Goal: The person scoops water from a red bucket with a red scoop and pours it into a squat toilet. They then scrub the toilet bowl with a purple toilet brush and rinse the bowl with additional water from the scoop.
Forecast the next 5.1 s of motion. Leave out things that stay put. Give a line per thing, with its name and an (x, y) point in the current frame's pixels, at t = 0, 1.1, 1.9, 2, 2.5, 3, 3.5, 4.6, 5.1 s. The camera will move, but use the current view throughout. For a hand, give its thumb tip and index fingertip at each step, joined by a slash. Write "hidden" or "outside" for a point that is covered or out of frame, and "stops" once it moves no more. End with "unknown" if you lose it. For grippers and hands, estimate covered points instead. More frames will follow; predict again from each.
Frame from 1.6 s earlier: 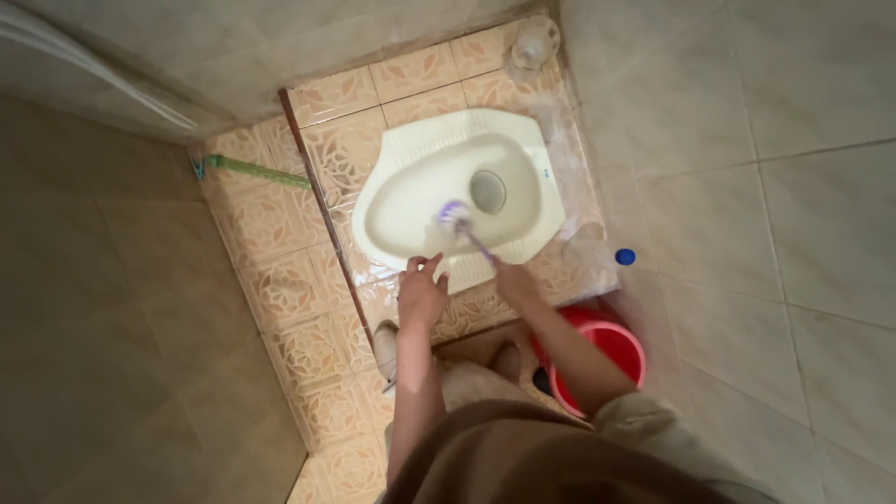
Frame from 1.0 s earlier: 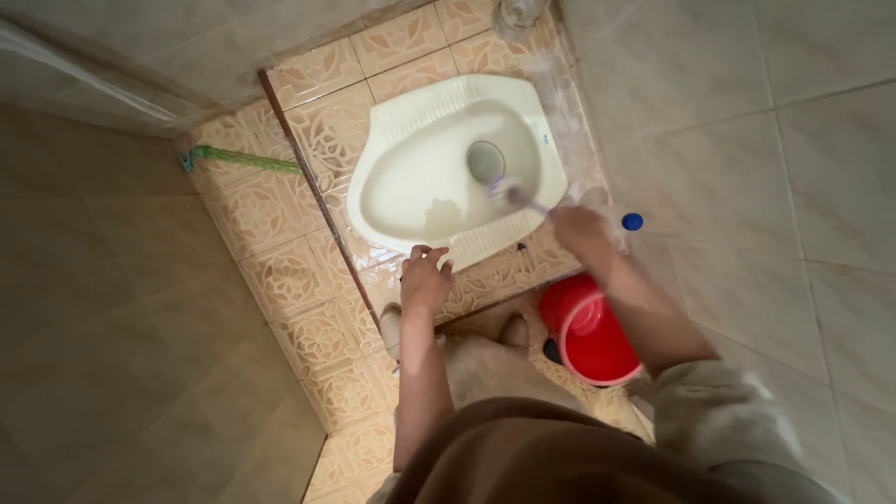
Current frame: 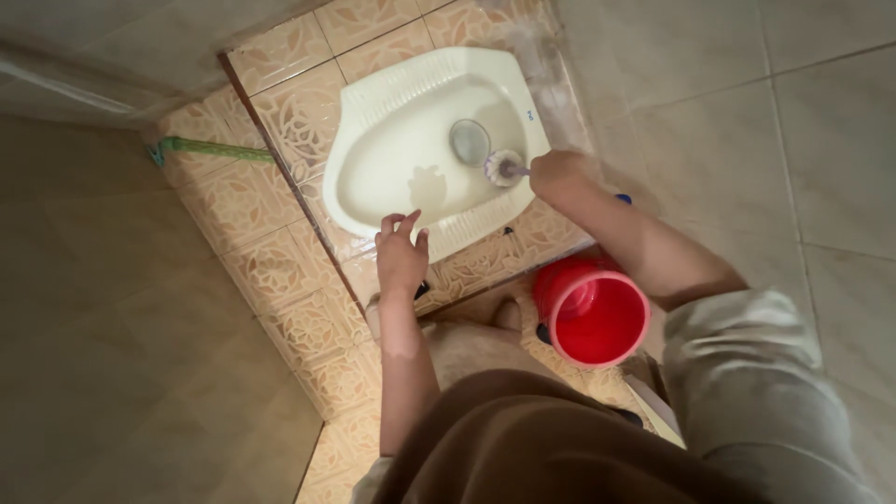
purple toilet brush: (515, 169) (476, 154) (485, 148) (485, 149) (493, 147) (491, 162) (488, 162) (484, 160) (491, 154)
left hand: (425, 233)/(419, 213) (422, 233)/(416, 213) (418, 235)/(411, 215) (417, 235)/(410, 216) (413, 236)/(406, 217) stops
right hand: (543, 175)/(546, 179) (488, 189)/(484, 187) (503, 167)/(503, 168) (496, 161)/(504, 166) (529, 158)/(526, 145) (511, 172)/(514, 175) (510, 177)/(511, 179) (495, 172)/(499, 176) (516, 164)/(510, 164)

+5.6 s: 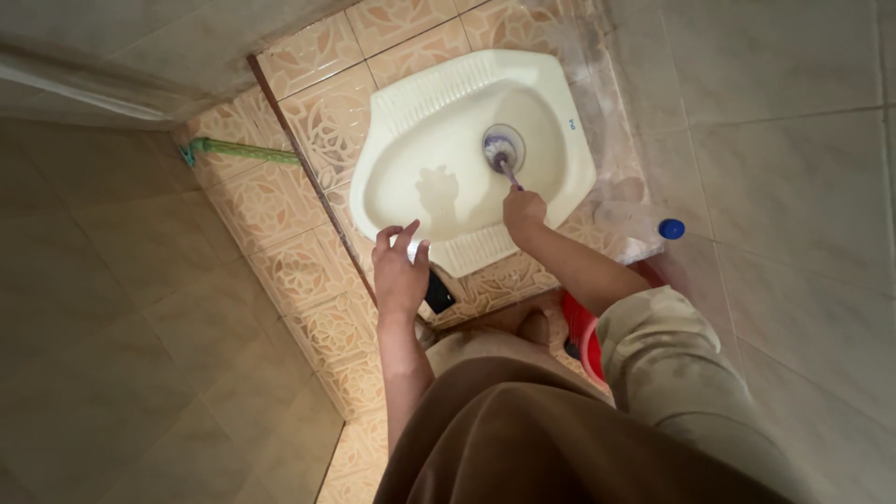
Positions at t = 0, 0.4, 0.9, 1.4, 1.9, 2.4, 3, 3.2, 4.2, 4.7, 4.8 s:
purple toilet brush: (507, 168) (511, 174) (512, 153) (488, 148) (495, 150) (506, 169) (507, 162) (507, 163) (516, 168) stops
right hand: (516, 200)/(518, 193) (525, 210)/(524, 196) (530, 182)/(529, 179) (493, 182)/(494, 178) (494, 174)/(497, 178) (526, 191)/(527, 192) (518, 192)/(518, 190) (517, 192)/(519, 191) (530, 178)/(534, 181) (519, 185)/(526, 191) (525, 182)/(530, 189)

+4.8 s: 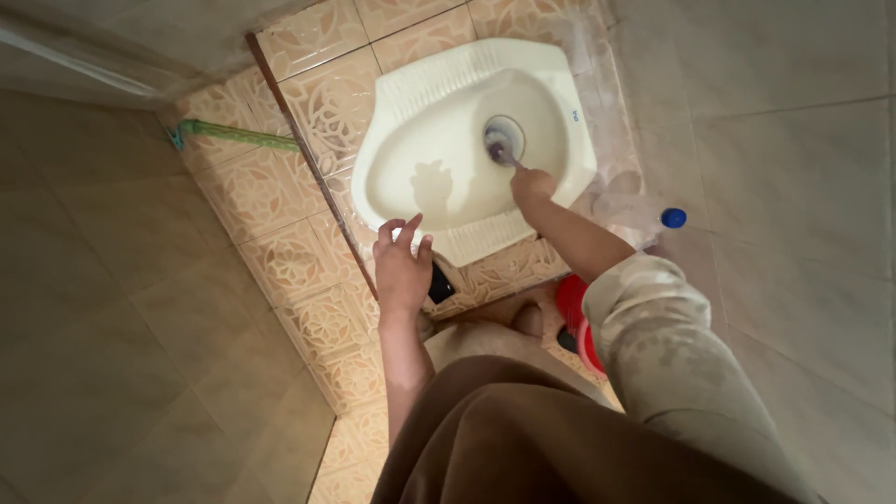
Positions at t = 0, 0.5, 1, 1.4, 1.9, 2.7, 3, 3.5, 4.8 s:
purple toilet brush: (510, 160) (513, 161) (538, 179) (513, 151) (512, 159) (496, 168) (484, 175) (519, 155) (500, 162)
right hand: (521, 173)/(525, 180) (525, 185)/(528, 188) (561, 201)/(564, 203) (530, 171)/(533, 172) (536, 170)/(538, 173) (505, 199)/(502, 192) (492, 217)/(492, 201) (553, 182)/(550, 179) (519, 174)/(524, 179)

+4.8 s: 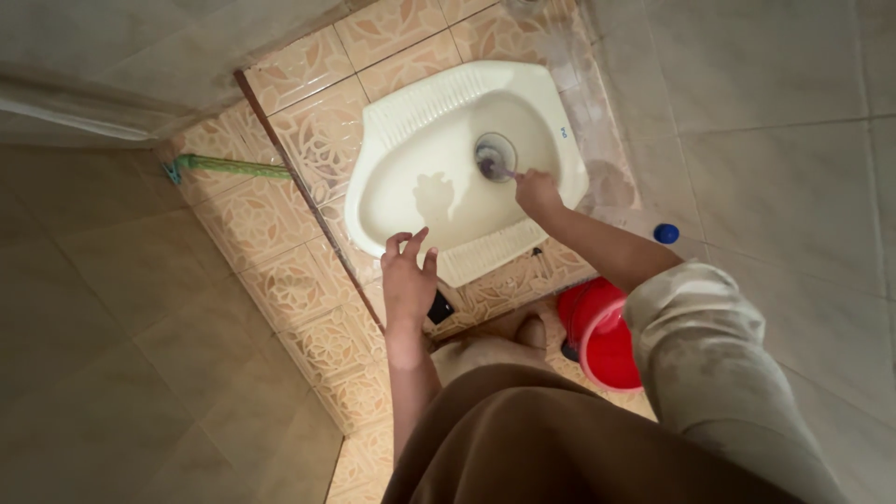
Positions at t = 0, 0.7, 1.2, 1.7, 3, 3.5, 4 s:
purple toilet brush: (504, 172) (501, 175) (506, 174) (529, 161) (532, 164) (519, 165) (517, 147)
left hand: (434, 251)/(427, 230) (432, 251)/(425, 229) (433, 248)/(425, 226) (430, 248)/(422, 227) (418, 254)/(409, 233) stops
right hand: (524, 183)/(529, 188) (521, 188)/(521, 188) (528, 190)/(530, 193) (555, 184)/(555, 176) (548, 170)/(552, 173) (535, 187)/(537, 188) (547, 167)/(547, 169)

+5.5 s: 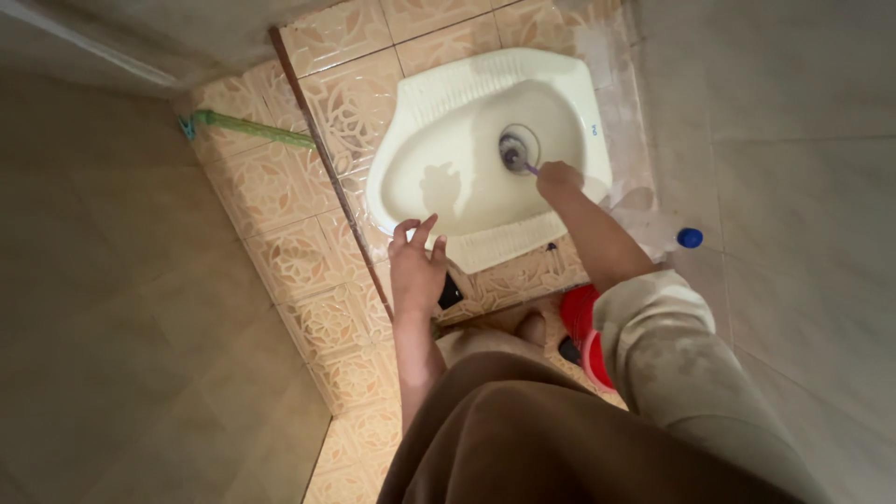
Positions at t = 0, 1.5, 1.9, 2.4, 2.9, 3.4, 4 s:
purple toilet brush: (525, 165) (529, 158) (526, 161) (550, 153) (522, 159) (526, 170) (526, 167)
left hand: (441, 238)/(435, 216) (443, 239)/(437, 217) (441, 240)/(434, 218) (440, 242)/(433, 221) (444, 241)/(438, 219) (448, 240)/(442, 218) (476, 244)/(471, 222)
right hand: (545, 175)/(546, 177) (554, 179)/(552, 170) (546, 174)/(548, 176) (578, 179)/(576, 179) (539, 172)/(543, 175) (558, 181)/(558, 183) (554, 179)/(553, 179)

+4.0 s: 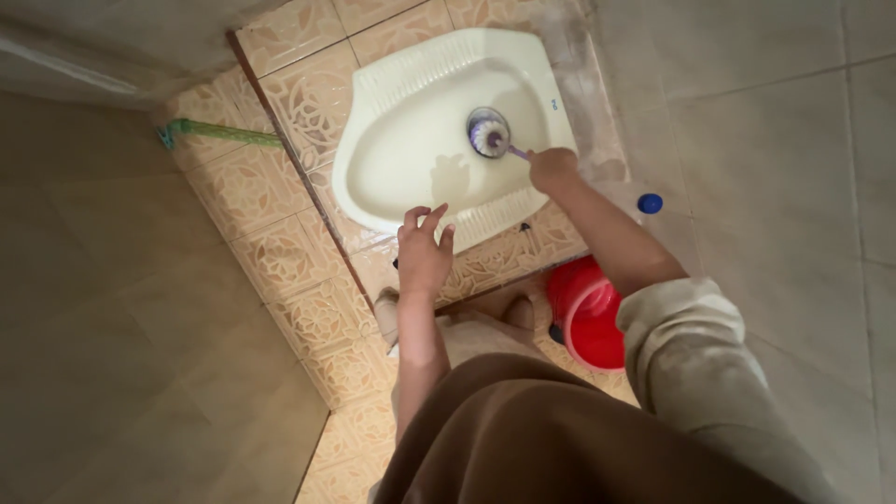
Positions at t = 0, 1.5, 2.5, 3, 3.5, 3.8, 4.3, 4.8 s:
purple toilet brush: (507, 147) (490, 152) (491, 148) (522, 136) (501, 146) (496, 147) (512, 184) (512, 184)
left hand: (450, 227)/(444, 205) (444, 227)/(434, 198) (441, 225)/(430, 197) (433, 229)/(422, 199) (431, 230)/(419, 202) (429, 240)/(419, 212) (380, 290)/(363, 263) (243, 406)/(221, 389)
right hand: (534, 159)/(534, 158) (512, 166)/(516, 171) (515, 178)/(513, 179) (555, 165)/(555, 165) (527, 171)/(527, 174) (522, 204)/(519, 169) (443, 223)/(448, 194) (308, 311)/(304, 291)

